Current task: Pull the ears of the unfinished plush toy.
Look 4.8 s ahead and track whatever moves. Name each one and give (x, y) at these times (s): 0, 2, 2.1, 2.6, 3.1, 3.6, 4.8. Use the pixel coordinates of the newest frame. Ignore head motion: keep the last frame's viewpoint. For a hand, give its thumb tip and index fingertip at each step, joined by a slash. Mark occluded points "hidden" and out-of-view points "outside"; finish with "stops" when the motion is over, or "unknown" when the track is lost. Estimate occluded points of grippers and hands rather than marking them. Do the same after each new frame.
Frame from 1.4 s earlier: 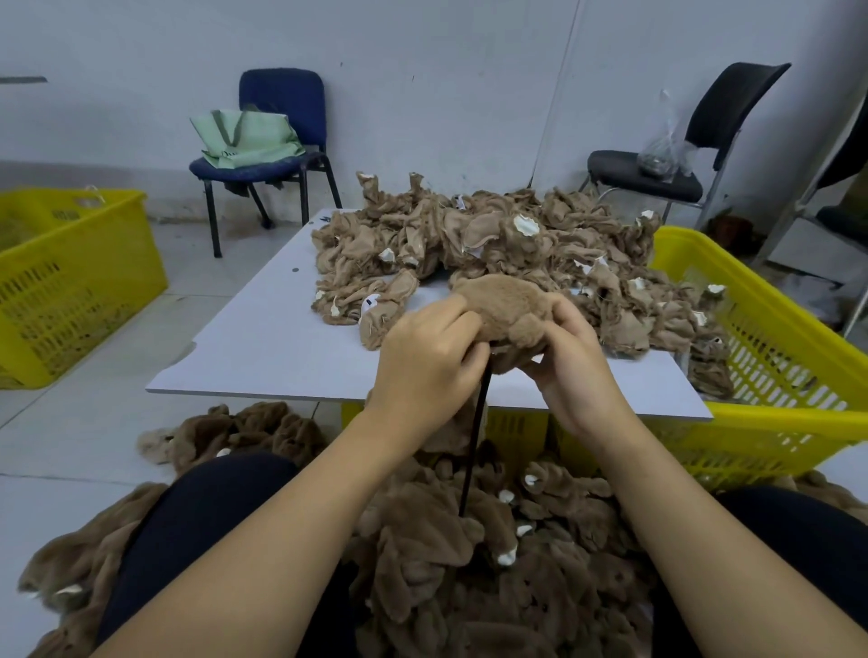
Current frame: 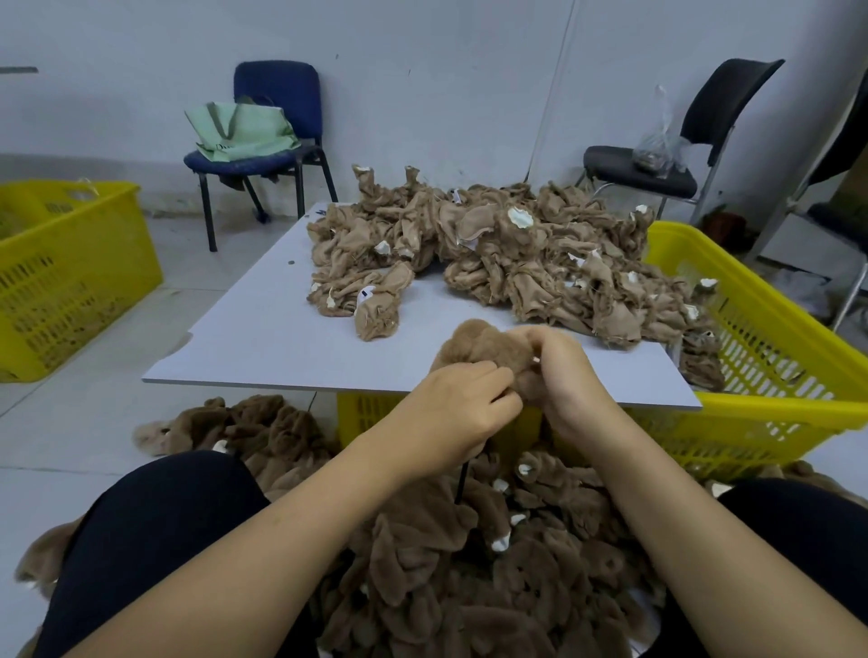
brown unstuffed plush toy: (488, 355) (473, 369) (468, 370) (475, 380) (475, 358) (477, 367) (483, 383)
left hand: (485, 400)/(493, 414) (485, 375)/(475, 324) (490, 366)/(458, 345) (508, 327)/(473, 363) (495, 350)/(478, 344) (490, 351)/(481, 343) (469, 343)/(482, 332)
right hand: (508, 346)/(492, 348) (448, 388)/(429, 377) (448, 396)/(428, 368) (483, 359)/(458, 354) (479, 371)/(445, 347) (476, 383)/(472, 347) (486, 359)/(493, 359)

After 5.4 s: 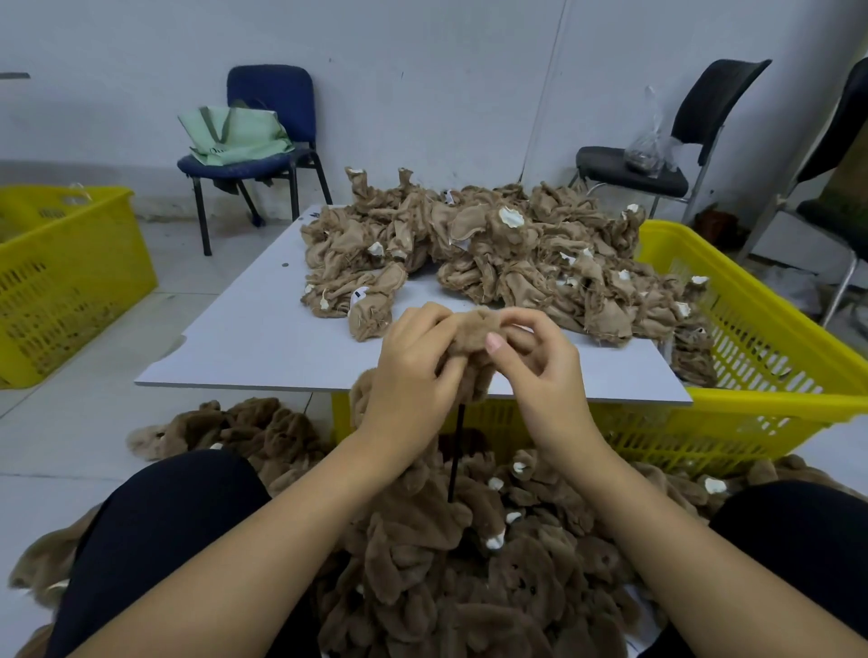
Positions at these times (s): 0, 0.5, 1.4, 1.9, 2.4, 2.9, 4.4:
brown unstuffed plush toy: (472, 355) (468, 378) (449, 404) (447, 439) (470, 423) (484, 423) (473, 459)
left hand: (453, 346)/(465, 328) (456, 361)/(463, 349) (464, 372)/(455, 362) (472, 340)/(458, 341) (467, 356)/(477, 341) (466, 348)/(478, 332) (467, 346)/(473, 332)
right hand: (485, 338)/(489, 323) (466, 356)/(466, 336) (472, 370)/(468, 374) (480, 301)/(488, 328) (460, 325)/(461, 329) (451, 329)/(464, 333) (450, 363)/(435, 372)

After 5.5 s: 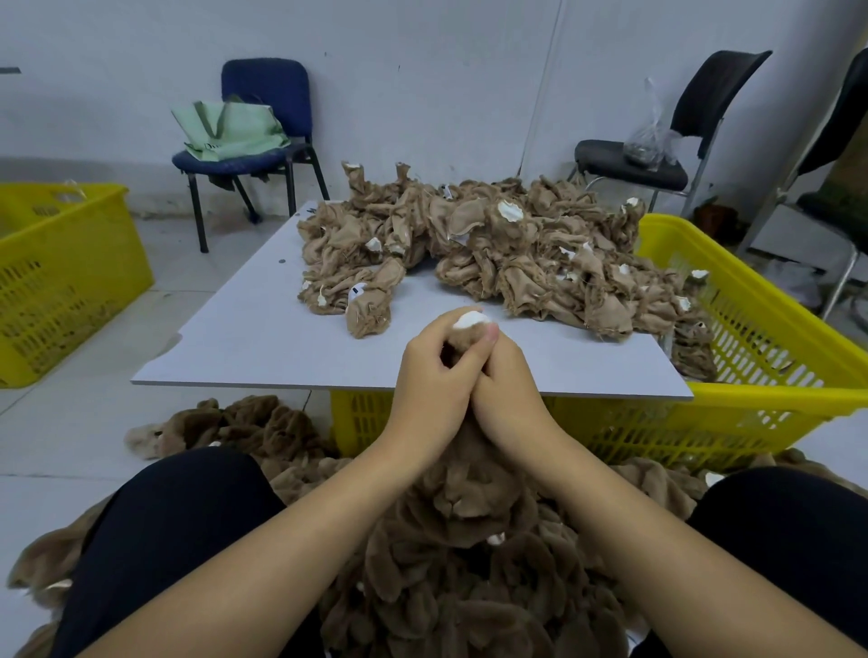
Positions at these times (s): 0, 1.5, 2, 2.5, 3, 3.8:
brown unstuffed plush toy: (469, 448) (466, 399) (485, 402) (485, 398) (487, 411) (474, 403)
left hand: (489, 327)/(496, 312) (416, 360)/(408, 358) (469, 334)/(461, 340) (466, 351)/(466, 337) (474, 387)/(482, 379) (478, 359)/(467, 373)
right hand: (451, 349)/(429, 349) (452, 394)/(452, 328) (471, 356)/(466, 353) (484, 313)/(452, 327) (474, 331)/(477, 361) (495, 341)/(476, 333)

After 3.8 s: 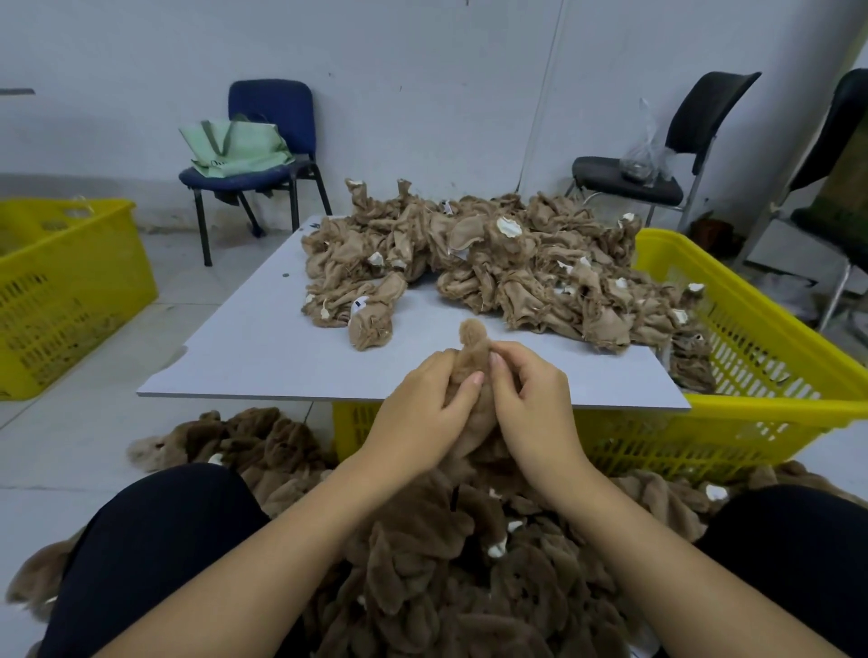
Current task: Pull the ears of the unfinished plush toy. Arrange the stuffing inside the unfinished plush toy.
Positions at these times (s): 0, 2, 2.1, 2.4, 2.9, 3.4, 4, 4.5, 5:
brown unstuffed plush toy: (475, 414) (500, 389) (498, 389) (486, 368) (488, 379) (481, 387) (480, 437) (463, 451) (457, 445)
left hand: (478, 371)/(467, 384) (470, 354)/(479, 371) (475, 350)/(492, 349) (464, 317)/(476, 325) (477, 331)/(481, 340) (451, 347)/(448, 350) (478, 367)/(471, 365) (491, 354)/(489, 366) (453, 335)/(453, 374)
right hand: (494, 353)/(476, 345) (486, 317)/(478, 320) (482, 318)/(472, 319) (489, 317)/(479, 313) (502, 336)/(484, 326) (499, 344)/(484, 336) (488, 371)/(471, 381) (479, 346)/(477, 352) (476, 331)/(484, 353)

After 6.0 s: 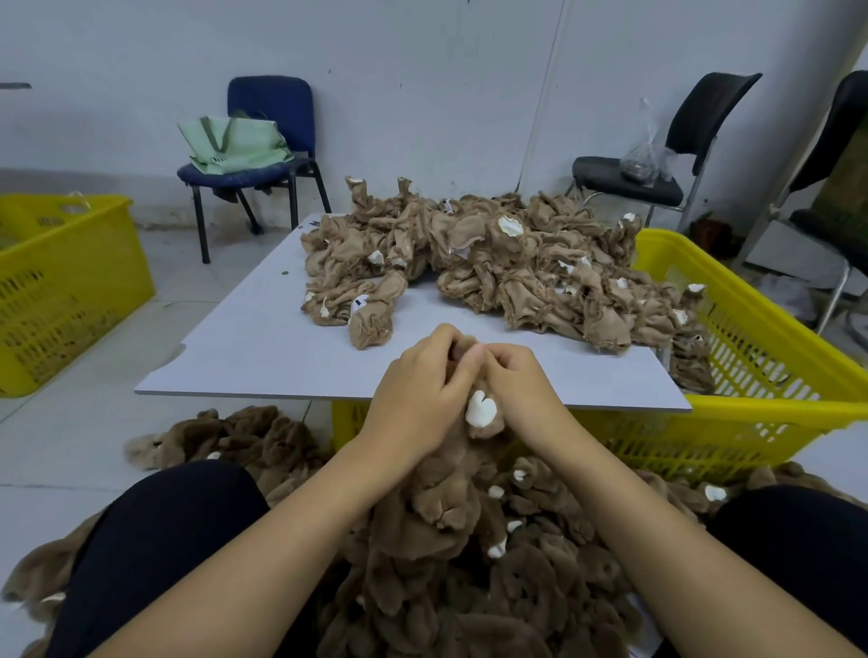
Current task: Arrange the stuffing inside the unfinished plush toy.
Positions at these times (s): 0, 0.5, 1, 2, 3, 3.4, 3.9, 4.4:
brown unstuffed plush toy: (450, 459) (446, 467) (454, 446) (452, 473) (462, 441) (477, 425) (483, 404) (476, 368)
left hand: (472, 341)/(467, 358) (473, 331)/(473, 365) (480, 319)/(468, 376) (483, 360)/(477, 389) (486, 299)/(468, 350) (453, 321)/(429, 318) (443, 345)/(462, 324) (425, 341)/(419, 341)
right hand: (468, 342)/(473, 383) (468, 371)/(471, 396) (475, 324)/(478, 367) (483, 379)/(476, 409) (526, 349)/(494, 371) (485, 360)/(494, 333) (438, 343)/(430, 332) (507, 386)/(506, 359)

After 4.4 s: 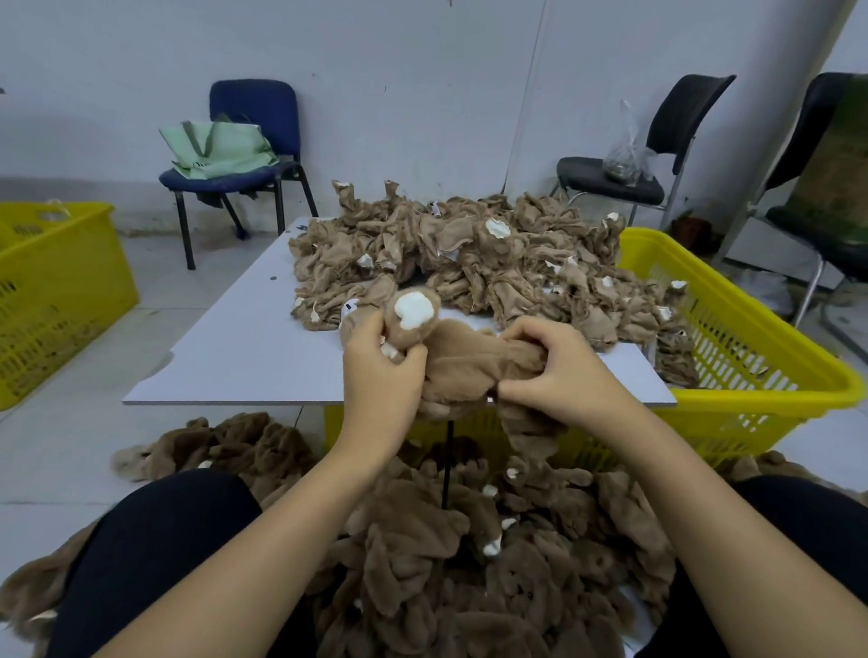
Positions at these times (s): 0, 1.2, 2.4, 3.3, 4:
brown unstuffed plush toy: (468, 369) (470, 415) (456, 426) (463, 423) (470, 420)
left hand: (417, 344)/(411, 344) (464, 370)/(462, 367) (464, 358)/(456, 380) (458, 339)/(452, 362) (464, 343)/(454, 369)
right hand: (498, 386)/(497, 359) (504, 393)/(479, 360) (472, 398)/(444, 383) (473, 340)/(471, 365) (465, 341)/(452, 358)

